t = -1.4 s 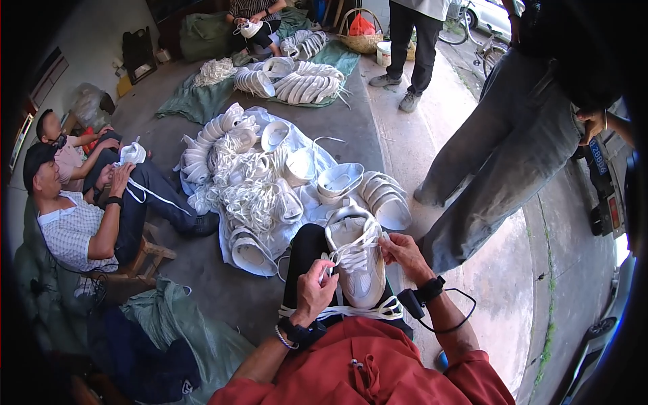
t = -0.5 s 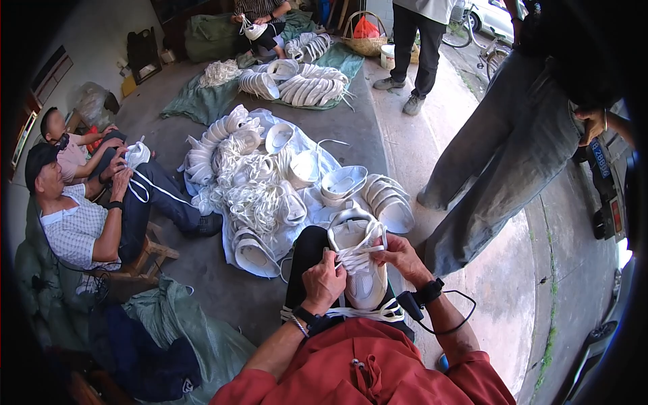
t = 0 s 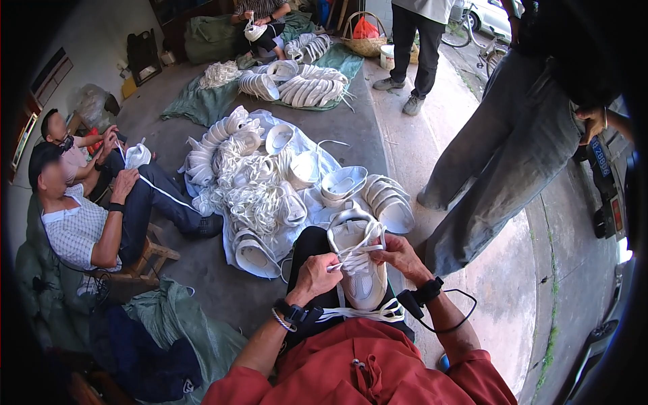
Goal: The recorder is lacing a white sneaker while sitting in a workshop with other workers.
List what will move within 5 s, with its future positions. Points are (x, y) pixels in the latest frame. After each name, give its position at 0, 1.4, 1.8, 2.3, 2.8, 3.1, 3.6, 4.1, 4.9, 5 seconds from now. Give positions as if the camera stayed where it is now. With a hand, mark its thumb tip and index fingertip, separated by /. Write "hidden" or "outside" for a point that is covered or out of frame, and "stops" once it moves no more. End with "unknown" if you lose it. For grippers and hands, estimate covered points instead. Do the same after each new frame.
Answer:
left hand: (336, 266)/(333, 263) (278, 249)/(282, 237) (215, 251)/(220, 245) (233, 247)/(238, 240) (330, 253)/(336, 257) (331, 253)/(336, 260) (333, 254)/(336, 262) (327, 252)/(331, 259) (192, 269)/(197, 268) (199, 266)/(203, 265)
right hand: (373, 253)/(371, 250) (441, 198)/(429, 209) (448, 191)/(433, 200) (462, 188)/(446, 191) (481, 187)/(470, 187) (486, 191)/(479, 188) (486, 201)/(483, 197) (464, 197)/(460, 196) (520, 169)/(516, 166) (532, 175)/(528, 171)

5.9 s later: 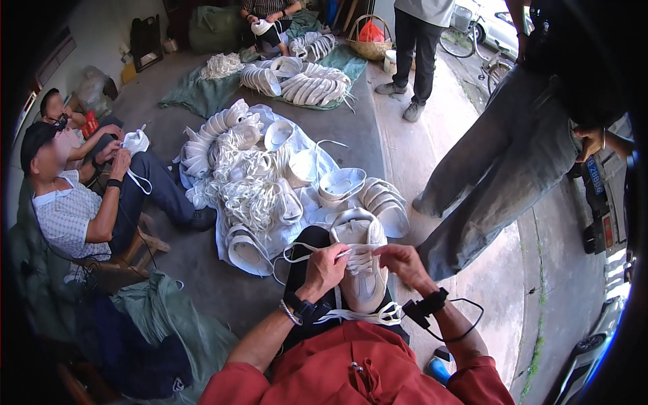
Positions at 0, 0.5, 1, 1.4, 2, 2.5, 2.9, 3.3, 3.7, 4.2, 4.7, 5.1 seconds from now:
white shoelace: (357, 254) (357, 255) (357, 255) (359, 254) (361, 261) (357, 262) (357, 261) (357, 260) (360, 260) (362, 261) (359, 259) (380, 265)
left hand: (349, 254)/(347, 250) (350, 255)/(347, 252) (338, 255)/(337, 247) (321, 239)/(330, 244) (334, 256)/(336, 269) (328, 257)/(331, 268) (330, 259)/(330, 268) (335, 256)/(336, 268) (338, 255)/(340, 267) (339, 248)/(334, 236) (341, 252)/(338, 244) (371, 260)/(373, 258)
right hand: (383, 258)/(375, 256) (368, 252)/(371, 251) (380, 250)/(376, 246) (495, 235)/(491, 231) (465, 263)/(463, 263) (391, 246)/(389, 246) (378, 246)/(378, 242) (378, 245)/(376, 238) (380, 244)/(377, 226) (381, 246)/(372, 229) (377, 249)/(377, 240) (373, 246)/(375, 238)

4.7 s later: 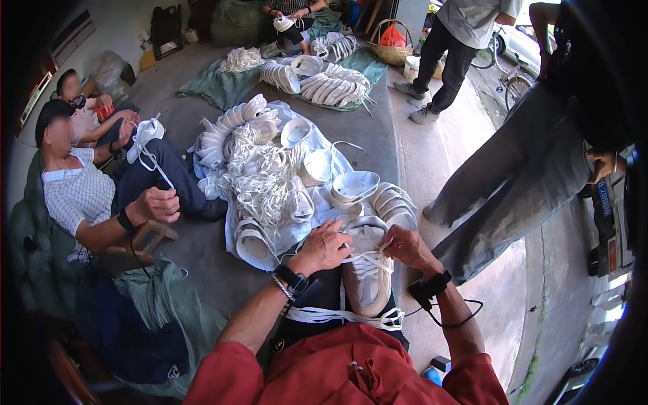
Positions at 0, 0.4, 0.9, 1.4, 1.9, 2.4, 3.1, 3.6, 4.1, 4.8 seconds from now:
white shoelace: (367, 260) (388, 267) (382, 267) (363, 256) (369, 251) (361, 251) (368, 255) (366, 257) stops
left hand: (349, 252)/(347, 244) (379, 262)/(382, 260) (374, 246)/(374, 244) (301, 243)/(297, 247) (314, 236)/(318, 237) (257, 246)/(262, 247) (341, 249)/(341, 247) (340, 252)/(340, 256) (340, 245)/(337, 247) (339, 245)/(336, 245)
right hand: (386, 251)/(386, 243) (382, 248)/(384, 240) (381, 254)/(386, 247) (376, 244)/(373, 234) (432, 216)/(422, 222) (423, 218)/(414, 222) (445, 229)/(438, 229) (446, 235)/(439, 236) (389, 246)/(384, 252) (383, 243)/(388, 245)

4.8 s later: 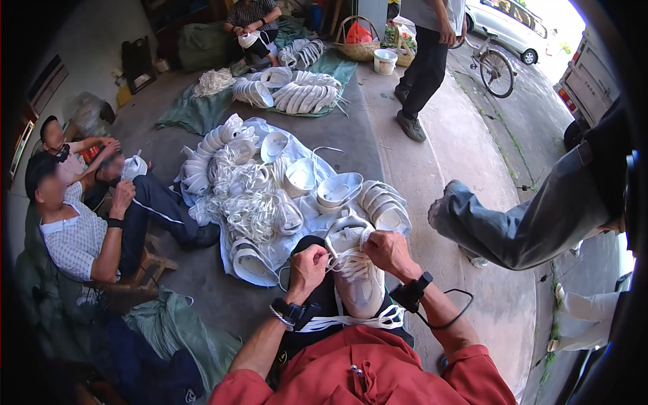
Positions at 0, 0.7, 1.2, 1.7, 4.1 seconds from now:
white sneaker: (356, 267) (355, 273) (357, 268) (362, 271) (376, 256)
white shoelace: (352, 264) (347, 268) (354, 258) (363, 261) (375, 256)
left hand: (325, 253)/(323, 253) (323, 250)/(330, 240) (322, 247)/(330, 240) (355, 245)/(357, 243) (355, 274)/(359, 266)
right hand: (368, 245)/(374, 246) (343, 249)/(338, 245) (389, 229)/(388, 226) (370, 246)/(370, 244) (387, 226)/(376, 227)

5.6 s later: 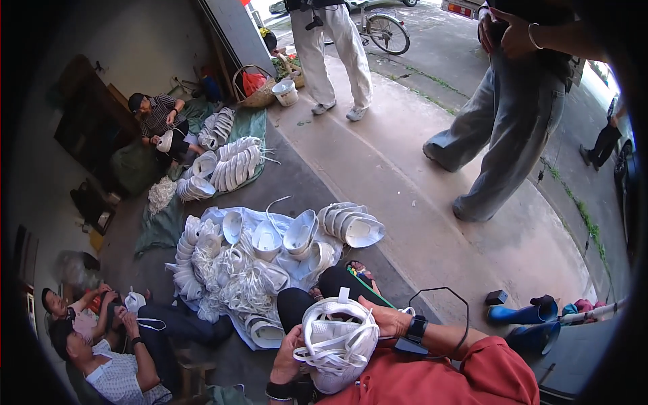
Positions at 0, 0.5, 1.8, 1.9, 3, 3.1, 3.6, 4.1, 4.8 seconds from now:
white sneaker: (337, 342) (379, 237) (376, 247) stops
white shoelace: (332, 346) (368, 236) hidden hidden hidden hidden hidden hidden hidden
left hand: (301, 334)/(310, 326) (298, 313)/(281, 301) (282, 314)/(264, 306) (282, 314)/(264, 307) (333, 263)/(312, 256) (334, 265)/(311, 254) (317, 265)/(294, 251) (310, 254)/(289, 240) (300, 283)/(274, 270)
right hand: (357, 297)/(337, 308) (419, 222)/(400, 216) (363, 250)/(360, 260) (362, 252)/(359, 261) (388, 227)/(382, 230) (395, 220)/(388, 222) (420, 218)/(412, 217) (432, 219)/(425, 217) (446, 256)/(441, 255)

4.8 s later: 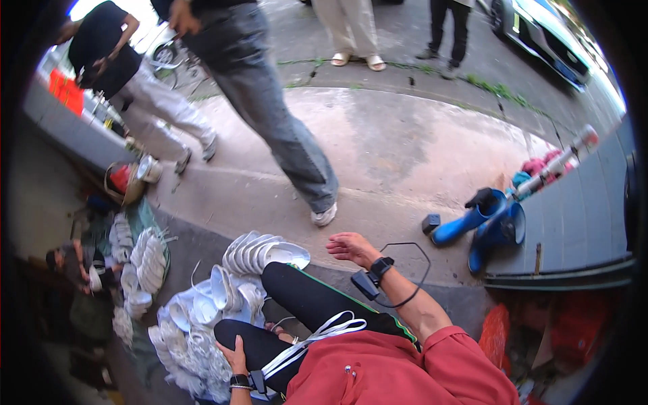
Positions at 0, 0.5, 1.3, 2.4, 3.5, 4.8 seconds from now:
white sneaker upper with laces: (225, 289) (225, 289) (221, 287) (194, 273) (292, 252) (296, 263)
white unlaced sneaker upper: (254, 298) (254, 298) (254, 298) (254, 298) (254, 298) (236, 302)
left hand: (237, 337)/(216, 338) (233, 363)/(226, 367) (226, 375)/(227, 376) (235, 359)/(232, 363) (233, 374)/(229, 374) (232, 373)/(229, 375)
right hand: (334, 237)/(330, 239) (299, 264)/(299, 264) (245, 306)/(233, 299) (217, 252)/(212, 260) (306, 260)/(309, 260) (251, 291)/(251, 283)

